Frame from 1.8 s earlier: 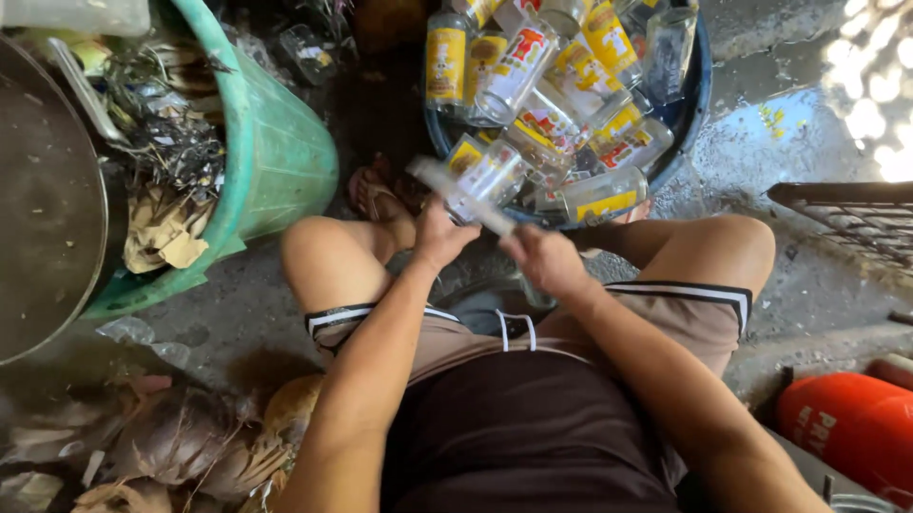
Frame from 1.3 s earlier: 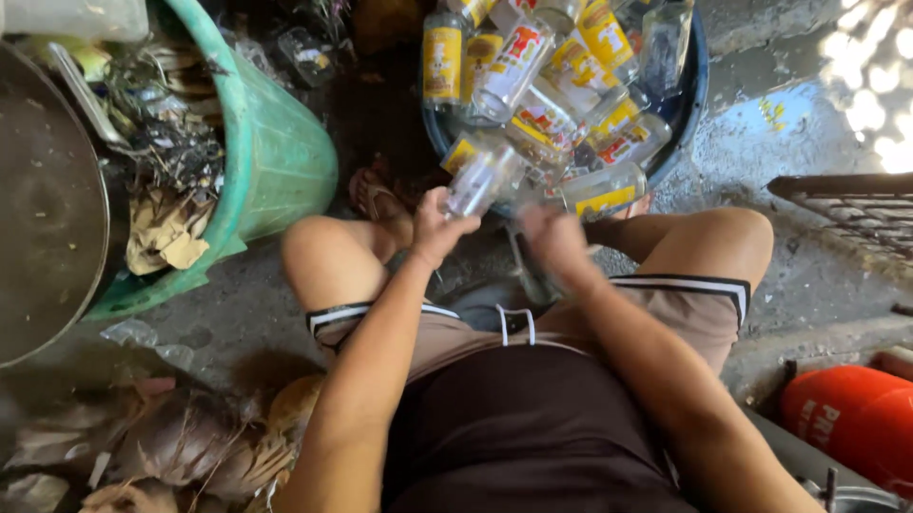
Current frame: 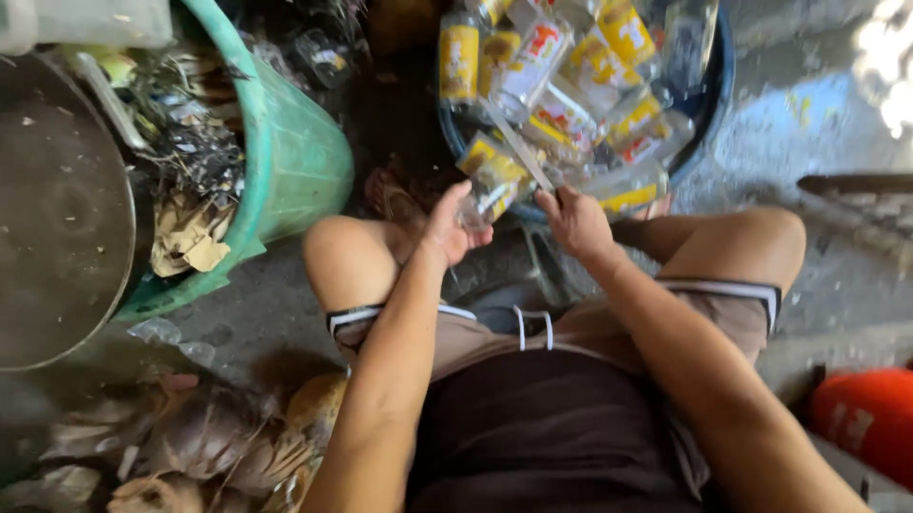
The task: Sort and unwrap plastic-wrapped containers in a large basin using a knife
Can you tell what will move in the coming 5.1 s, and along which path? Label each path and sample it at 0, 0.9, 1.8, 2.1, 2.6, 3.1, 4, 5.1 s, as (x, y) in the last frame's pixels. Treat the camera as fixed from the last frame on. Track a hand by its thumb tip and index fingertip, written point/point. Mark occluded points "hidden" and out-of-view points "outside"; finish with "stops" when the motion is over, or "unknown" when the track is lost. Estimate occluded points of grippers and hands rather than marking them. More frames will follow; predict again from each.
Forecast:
long-bladed knife: (522, 151) (535, 194) (492, 186) (509, 183) (542, 167) (502, 174) (503, 184) (538, 184)
glass jar with yellow and white label: (491, 197) (492, 191) (504, 191) (494, 187) (495, 185) (496, 179) (493, 181) (488, 184)
right hand: (539, 193)/(558, 208) (532, 207)/(541, 216) (518, 222)/(540, 232) (529, 223)/(540, 232) (542, 190)/(552, 204) (523, 220)/(530, 215) (527, 226)/(531, 227) (542, 218)/(552, 227)

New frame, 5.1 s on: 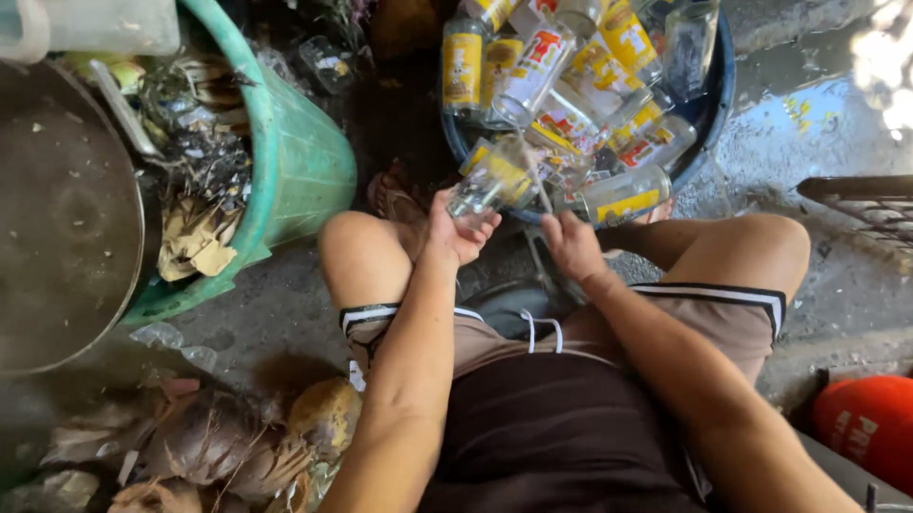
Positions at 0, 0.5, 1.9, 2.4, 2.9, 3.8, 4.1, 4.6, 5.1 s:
long-bladed knife: (539, 185) (532, 191) hidden (773, 32) (819, 35) (905, 52) (896, 55) stops
glass jar with yellow and white label: (489, 185) (491, 192) (390, 120) (406, 131) (419, 139) stops
glass jar with yellow and white label: (655, 145) (655, 145) (655, 145) (655, 145) (655, 145) (655, 145) (655, 145) (645, 136) (729, 26)
left hand: (457, 183)/(490, 208) (464, 182)/(488, 205) (376, 113)/(377, 139) (394, 157)/(387, 150) (377, 83)/(372, 90) (671, 157)/(673, 124) (687, 152)/(684, 121) (675, 130)/(676, 98) (747, 10)/outside
right hand: (544, 218)/(554, 228) (539, 220)/(554, 222) (666, 116)/(656, 118) (757, 47)/(741, 72) (809, 43)/(784, 59) (894, 60)/(863, 87) (886, 63)/(851, 86) (885, 53)/(853, 82) (886, 53)/(849, 85)

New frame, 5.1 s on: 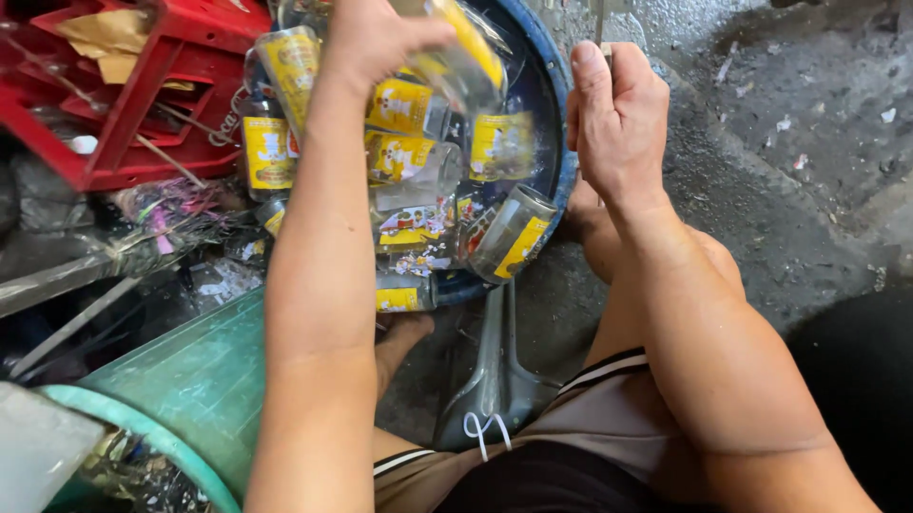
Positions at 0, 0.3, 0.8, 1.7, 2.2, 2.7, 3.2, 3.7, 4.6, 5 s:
long-bladed knife: (601, 26) (495, 141) (399, 247) (423, 264) (425, 277) (423, 275) (380, 308) (421, 300) (411, 264) (395, 298)
glass jar with yellow and white label: (456, 50) (357, 76) (402, 287) (405, 274) (403, 268) (402, 277) (405, 287) (402, 283) (408, 287) (407, 293)
left hand: (455, 29)/(423, 0) (354, 104)/(291, 59) (375, 308)/(358, 302) (367, 297)/(389, 285) (422, 308)/(379, 279) (424, 317)/(388, 294) (423, 328)/(390, 304) (421, 322)/(383, 297) (424, 328)/(382, 302) (420, 326)/(392, 315)
right hand: (583, 47)/(585, 89) (575, 40)/(583, 87) (436, 288)/(472, 286) (450, 297)/(483, 293) (438, 307)/(468, 297) (430, 303)/(454, 288) (422, 332)/(441, 312) (434, 317)/(457, 308) (412, 279)/(448, 273) (452, 318)/(462, 293)

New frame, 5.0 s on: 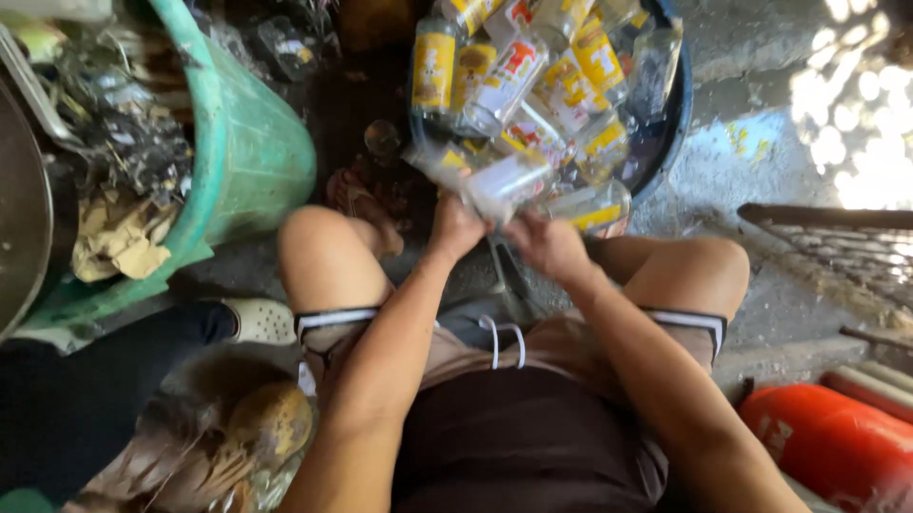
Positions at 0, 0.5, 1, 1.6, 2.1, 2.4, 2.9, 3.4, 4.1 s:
long-bladed knife: (464, 185) (504, 204) (522, 193) (538, 179) (555, 160) (553, 162) (541, 176) (545, 178) (548, 172)
left hand: (494, 215)/(480, 189) (492, 211)/(467, 182) (496, 207)/(469, 190) (495, 213)/(468, 189) (500, 188)/(458, 161) (499, 182)/(467, 166) (504, 198)/(469, 163) (502, 205)/(470, 164) (501, 210)/(478, 160)
right hand: (507, 232)/(519, 222) (512, 233)/(528, 222) (525, 211)/(531, 216) (539, 202)/(546, 208) (557, 202)/(554, 219) (560, 206)/(559, 227) (547, 217)/(551, 219) (563, 206)/(554, 205) (542, 193)/(553, 209)

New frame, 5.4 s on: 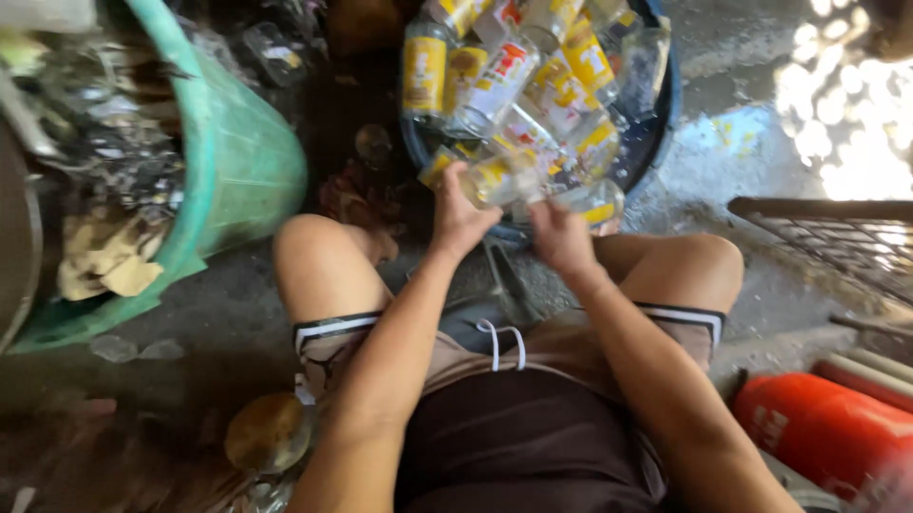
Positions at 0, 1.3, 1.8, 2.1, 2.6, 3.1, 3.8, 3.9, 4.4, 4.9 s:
long-bladed knife: (528, 182) (479, 184) (477, 180) (472, 191) (466, 185) (497, 199) (538, 177) (484, 170) (473, 187) (525, 196)
left hand: (494, 209)/(465, 165) (494, 209)/(466, 167) (493, 210)/(468, 165) (488, 207)/(478, 173) (501, 215)/(477, 167) (480, 215)/(475, 175) (492, 211)/(478, 163) (488, 207)/(473, 166) (488, 201)/(468, 168) (481, 201)/(452, 179)
right hand: (530, 201)/(534, 208) (506, 237)/(516, 229) (503, 231)/(516, 230) (500, 239)/(510, 231) (500, 235)/(514, 244) (504, 221)/(514, 224) (549, 219)/(549, 207) (509, 223)/(521, 225) (505, 233)/(516, 235) (525, 221)/(535, 225)

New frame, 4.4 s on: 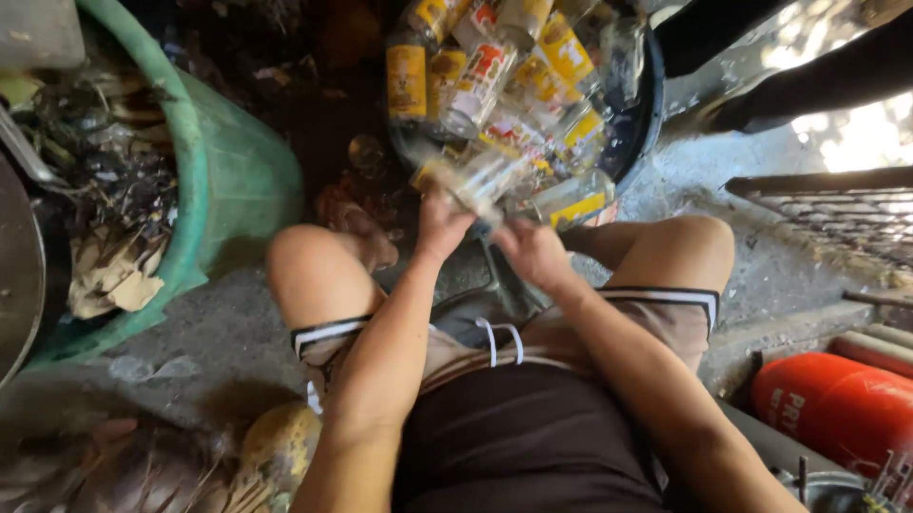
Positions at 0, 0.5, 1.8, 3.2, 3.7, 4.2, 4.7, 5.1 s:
long-bladed knife: (459, 188) (513, 194) (720, 39) (821, 72) (815, 74) (798, 59) (781, 45) hidden
clear glass jar: (622, 63) (622, 63) (622, 63) (644, 73) (658, 55) (622, 61) (678, 8) (484, 142)
left hand: (476, 201)/(453, 171) (468, 202)/(440, 183) (336, 96)/(291, 76) (650, 39)/(616, 27) (658, 40)/(634, 26) (635, 44)/(594, 24) (636, 39)/outside (469, 159)/(424, 124)
right hand: (494, 231)/(506, 233) (515, 218)/(526, 221) (716, 52)/(683, 76) (815, 95)/(767, 100) (791, 106)/(763, 110) (761, 97)/(746, 103) (750, 90)/(723, 97) (599, 159)/(591, 180)

